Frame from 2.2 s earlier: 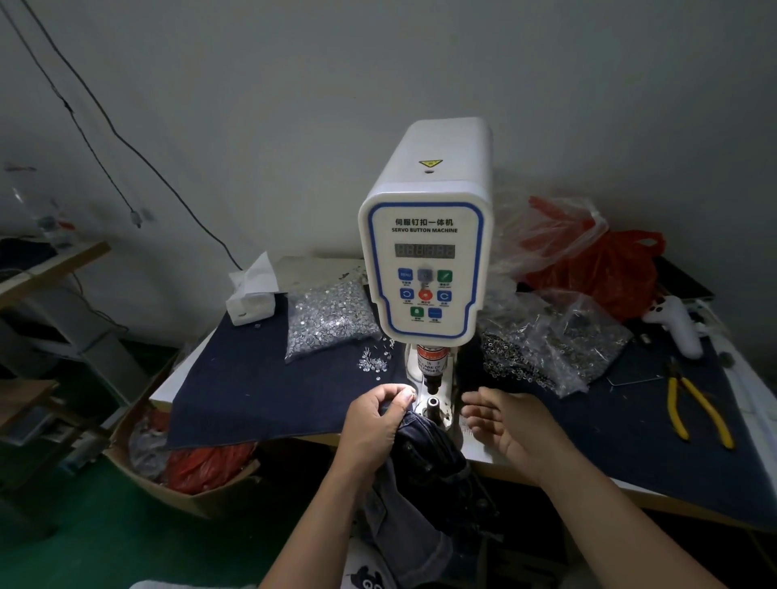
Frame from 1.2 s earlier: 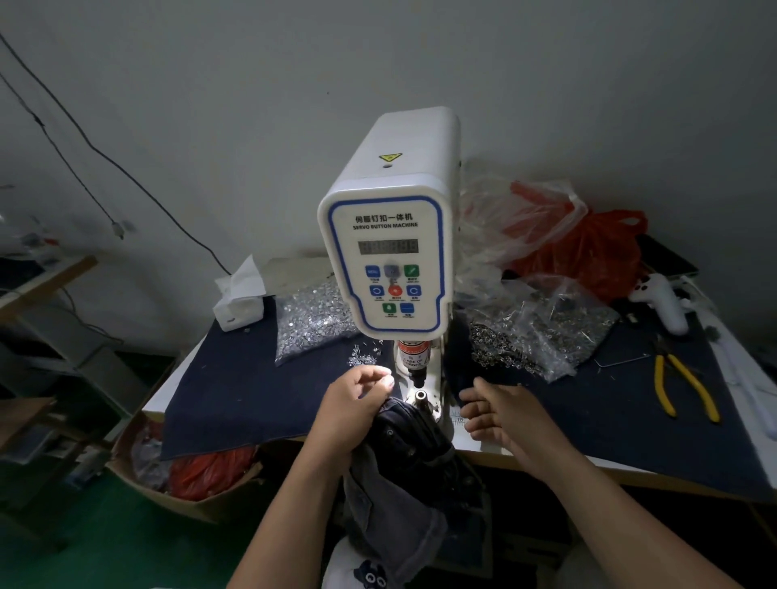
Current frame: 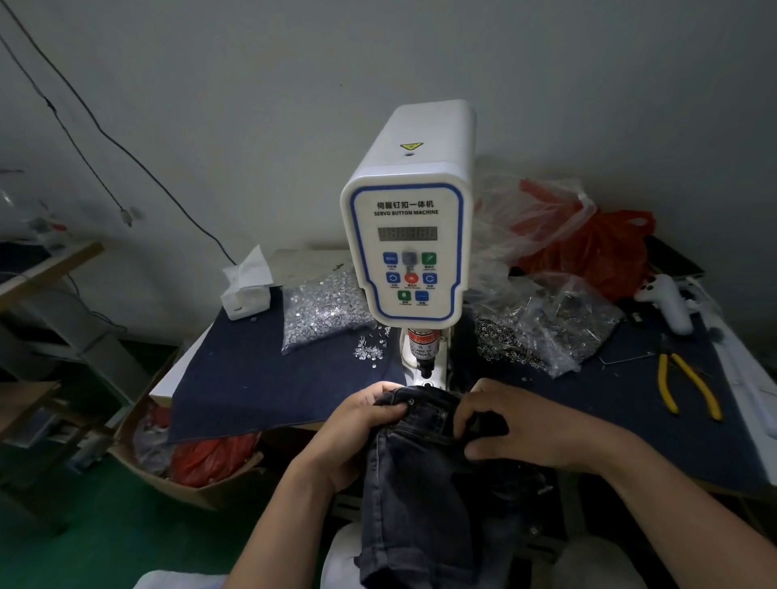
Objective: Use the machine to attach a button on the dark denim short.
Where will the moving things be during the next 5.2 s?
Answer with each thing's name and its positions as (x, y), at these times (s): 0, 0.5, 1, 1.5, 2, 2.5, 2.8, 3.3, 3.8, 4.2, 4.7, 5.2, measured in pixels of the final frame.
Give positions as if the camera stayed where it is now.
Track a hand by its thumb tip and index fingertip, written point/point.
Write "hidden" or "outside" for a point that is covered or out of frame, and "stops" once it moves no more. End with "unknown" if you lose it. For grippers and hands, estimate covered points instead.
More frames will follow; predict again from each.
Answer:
dark denim shorts: (431, 486) (426, 486) (469, 510) (471, 499) (496, 498) (519, 496) (458, 521) (446, 497) (444, 472) (438, 471) stops
left hand: (409, 411)/(418, 398) (408, 421)/(402, 388) (448, 456)/(435, 453) (397, 454)/(402, 425) (406, 414)/(413, 423) (427, 412)/(442, 424) (448, 398)/(464, 426) (411, 384)/(419, 421) (402, 363)/(423, 385) (406, 364)/(390, 388) (402, 367)/(389, 395) (402, 371)/(388, 396)
right hand: (463, 449)/(457, 436) (454, 429)/(452, 430) (455, 413)/(456, 414) (470, 422)/(469, 413) unknown

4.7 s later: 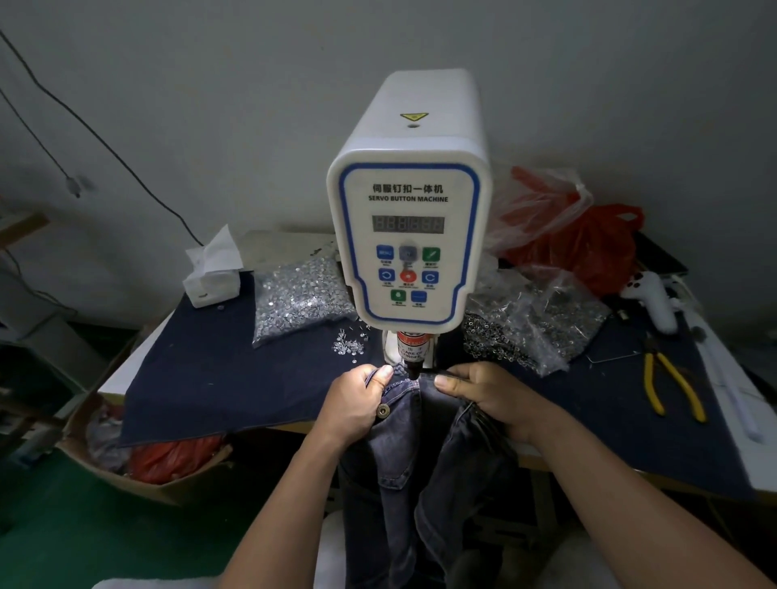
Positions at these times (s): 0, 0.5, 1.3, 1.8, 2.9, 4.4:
dark denim shorts: (419, 480) (419, 476) (422, 473) (430, 475) (395, 494) (366, 492)
left hand: (385, 365)/(371, 396) (386, 369)/(370, 396) (387, 366)/(386, 394) (372, 420)/(381, 420) (375, 355)/(384, 404) (364, 378)/(369, 373)
right hand: (435, 380)/(429, 389) (435, 383)/(430, 390) (431, 381)/(435, 390) (449, 378)/(427, 380) (503, 338)/(498, 346) (428, 366)/(428, 385)

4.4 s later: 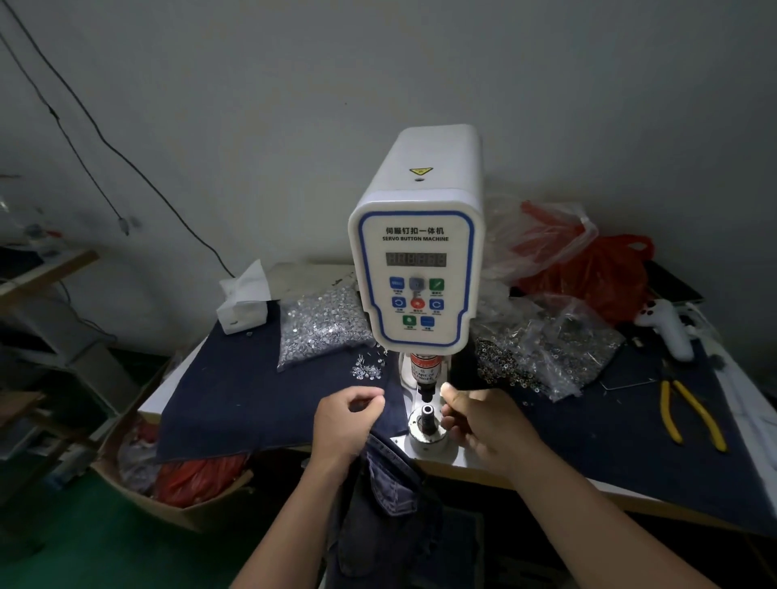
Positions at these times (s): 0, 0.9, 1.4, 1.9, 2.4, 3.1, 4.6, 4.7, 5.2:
dark denim shorts: (382, 512) (410, 526) (417, 527) (420, 530) (418, 526) (463, 546) (442, 489) (445, 492) (450, 493)
left hand: (381, 400)/(386, 395) (422, 403)/(424, 403) (428, 406)/(427, 409) (428, 406)/(427, 407) (381, 405)/(398, 400) (427, 518)/(425, 502) (411, 382)/(401, 410) (407, 392)/(399, 421) (419, 398)/(429, 412)
right hand: (442, 389)/(441, 407) (439, 396)/(434, 401) (483, 403)/(466, 410) (483, 405)/(464, 413) (418, 567)/(421, 430) (446, 438)/(453, 462) (461, 390)/(458, 415) (453, 392)/(463, 425) (459, 390)/(462, 406)

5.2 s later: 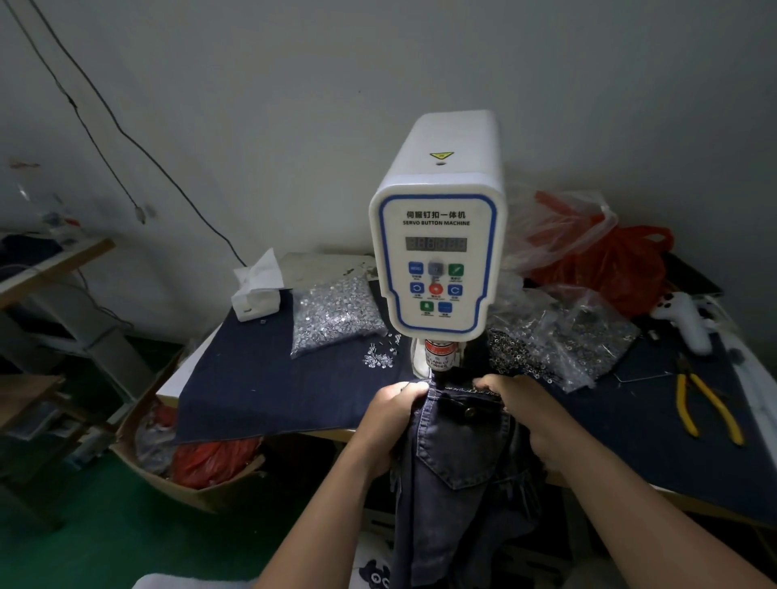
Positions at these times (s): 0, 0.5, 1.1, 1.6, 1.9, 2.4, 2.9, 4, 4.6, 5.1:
dark denim shorts: (461, 480) (468, 482) (467, 482) (468, 483) (470, 484) (471, 478) (448, 484) (466, 520) (376, 498) (382, 479)
left hand: (432, 386)/(441, 400) (424, 386)/(418, 408) (422, 379)/(402, 405) (422, 381)/(411, 407) (422, 380)/(412, 406) (422, 381)/(415, 406) (403, 384)/(409, 398) (411, 423)/(429, 430) (366, 376)/(351, 408) (375, 359)/(367, 364)
right hand: (472, 379)/(474, 395) (458, 392)/(477, 419) (468, 395)/(481, 417) (470, 396)/(479, 414) (469, 396)/(480, 414) (468, 388)/(469, 404) (475, 385)/(454, 398) (503, 424)/(515, 455) (544, 359)/(540, 368) (549, 362)/(546, 376)

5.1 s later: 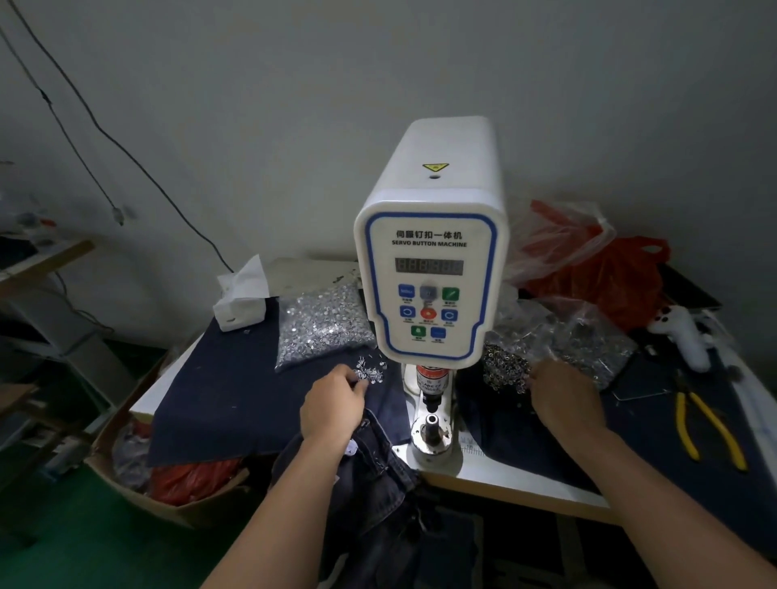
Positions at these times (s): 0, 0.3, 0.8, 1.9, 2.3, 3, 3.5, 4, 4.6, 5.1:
dark denim shorts: (370, 504) (371, 503) (374, 506) (394, 532) (400, 539) (410, 529) (427, 569) (461, 553) (454, 516) (446, 506)
left hand: (363, 375)/(356, 380) (354, 376)/(357, 381) (354, 380)/(354, 370) (405, 409)/(407, 413) (430, 414)/(430, 417) (396, 390)/(407, 408) (422, 536)/(408, 536) (413, 444)/(434, 476) (397, 399)/(411, 424) (403, 396)/(386, 421)
right hand: (545, 380)/(542, 394) (539, 372)/(542, 389) (489, 402)/(486, 396) (450, 403)/(441, 414) (499, 398)/(479, 410) (466, 424)/(457, 426) (444, 497)/(444, 508) (453, 474)/(476, 513) (456, 431)/(469, 445) (457, 409)/(459, 427)

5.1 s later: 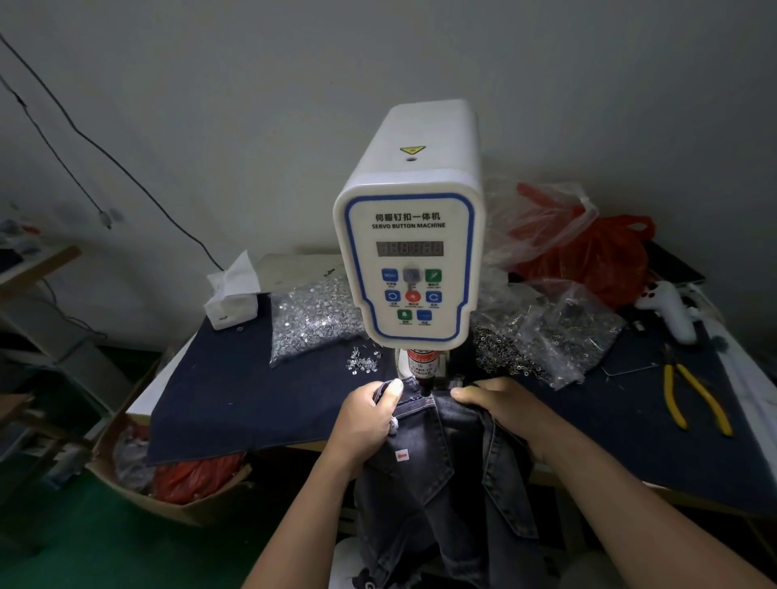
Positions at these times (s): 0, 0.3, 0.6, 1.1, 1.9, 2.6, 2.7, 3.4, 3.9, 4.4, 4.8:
dark denim shorts: (443, 486) (441, 490) (444, 495) (443, 488) (442, 497) (446, 500) (437, 513) (395, 509) (371, 480) stops
left hand: (397, 382)/(382, 407) (397, 381)/(383, 409) (395, 383)/(384, 410) (396, 384)/(387, 410) (402, 391)/(424, 402) (380, 451)/(384, 447) (371, 437)/(375, 421) (363, 381)/(352, 424) (355, 366)/(352, 370) stops
right hand: (451, 392)/(454, 409) (449, 394)/(452, 410) (451, 394)/(450, 409) (451, 394)/(453, 411) (451, 385)/(435, 408) (481, 428)/(462, 412) (493, 470)/(491, 465) (519, 348)/(527, 348) (486, 378)/(482, 372) (473, 405)/(471, 399) (491, 378)/(481, 376)

